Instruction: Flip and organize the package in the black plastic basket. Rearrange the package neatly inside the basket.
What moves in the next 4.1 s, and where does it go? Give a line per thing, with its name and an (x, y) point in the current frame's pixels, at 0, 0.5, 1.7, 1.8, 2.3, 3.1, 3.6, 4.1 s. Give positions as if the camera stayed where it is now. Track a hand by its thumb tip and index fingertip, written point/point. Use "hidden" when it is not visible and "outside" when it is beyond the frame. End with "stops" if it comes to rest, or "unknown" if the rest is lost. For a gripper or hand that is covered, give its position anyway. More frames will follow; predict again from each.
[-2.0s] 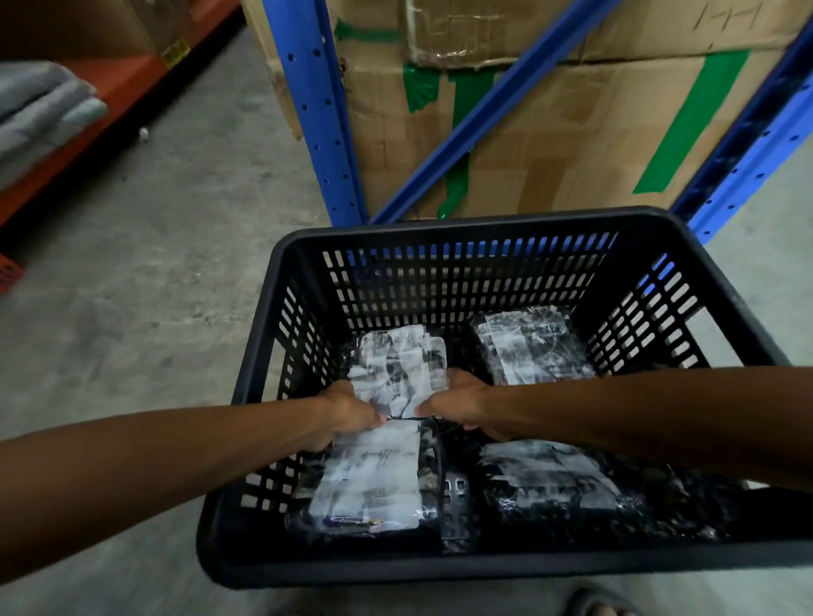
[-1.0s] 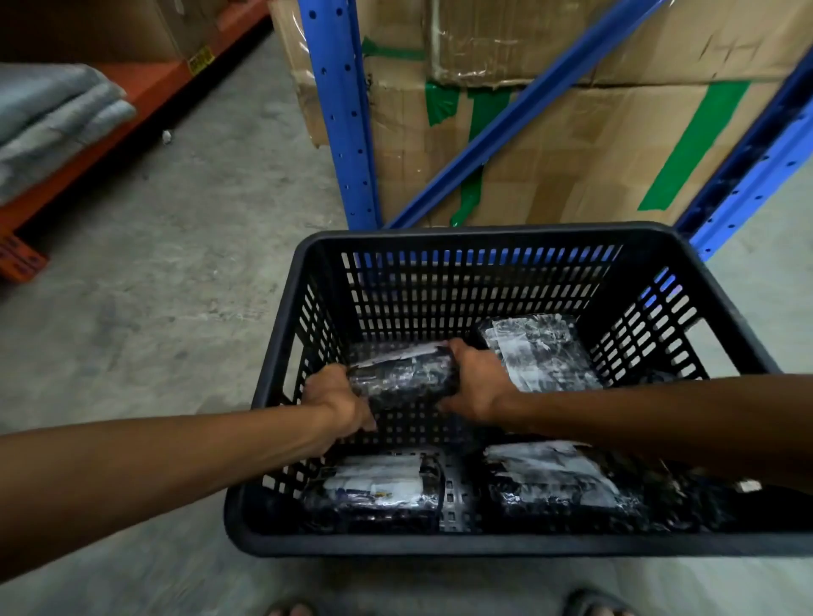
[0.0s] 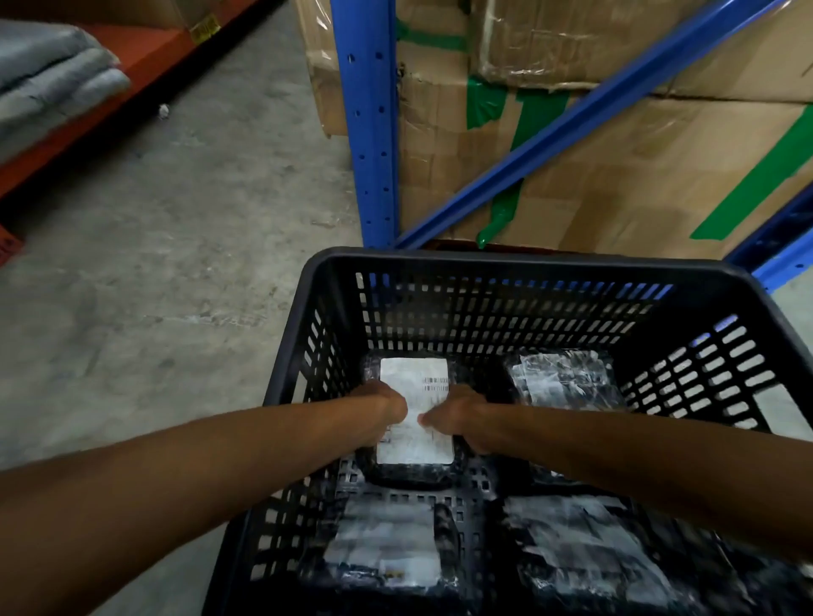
black wrapped package with white label: (414, 417) (426, 464) (426, 464) (426, 464) (426, 464) (426, 464) (426, 464) hidden
black wrapped package with white label: (385, 546) (385, 546) (440, 458) (439, 451) (412, 399) (437, 416) (437, 416) hidden
black package with barcode and QR label: (565, 391) (565, 391) (565, 391) (565, 391) (565, 391) (565, 404) (593, 376) (451, 424)
right hand: (419, 413)/(442, 399) (434, 530)/(438, 454) (466, 450)/(459, 410) (457, 438)/(456, 399) (425, 383)/(461, 370) (584, 457)/(587, 379) (636, 372)/(626, 346) (478, 411)/(469, 411)

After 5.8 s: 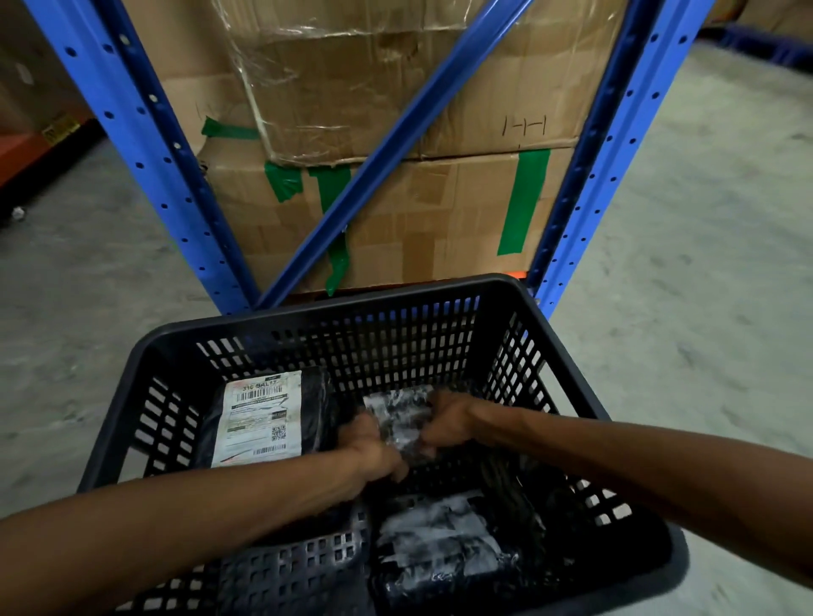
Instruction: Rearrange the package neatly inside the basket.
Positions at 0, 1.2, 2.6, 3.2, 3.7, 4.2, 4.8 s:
small black wrapped package with label: (404, 420) (410, 430) hidden hidden (424, 484) stops
black package with barcode and QR label: (441, 546) (441, 546) (418, 417) (414, 418) (424, 454) stops
black package with large white label: (533, 502) (533, 502) (533, 502) (533, 502) (526, 483) (520, 471) (429, 389)
left hand: (414, 469)/(384, 421) (387, 426)/(364, 399) (381, 424)/(370, 413) (388, 432)/(364, 394) unknown
right hand: (423, 453)/(427, 425) (421, 411)/(447, 382) (438, 385)/(443, 388) (445, 397)/(451, 373) (569, 529)/(507, 497) (552, 521)/(519, 484) (434, 341)/(428, 353)

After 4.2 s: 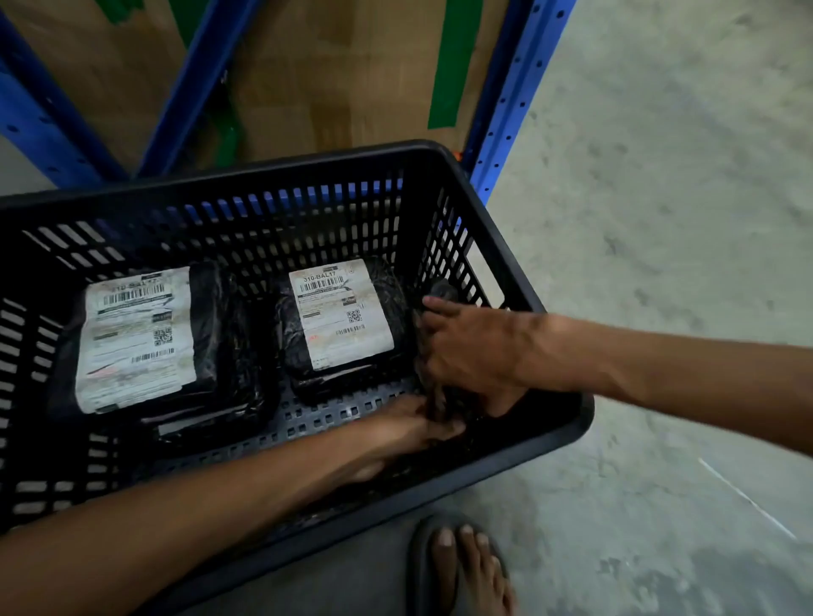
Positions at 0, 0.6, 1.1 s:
black package with large white label: (445, 356) (345, 272) (338, 293)
left hand: (465, 434)/(470, 418) (300, 273)/(302, 263) (302, 304)/(302, 303)
right hand: (472, 398)/(444, 369) (346, 218)/(341, 235) (344, 266)/(361, 250)

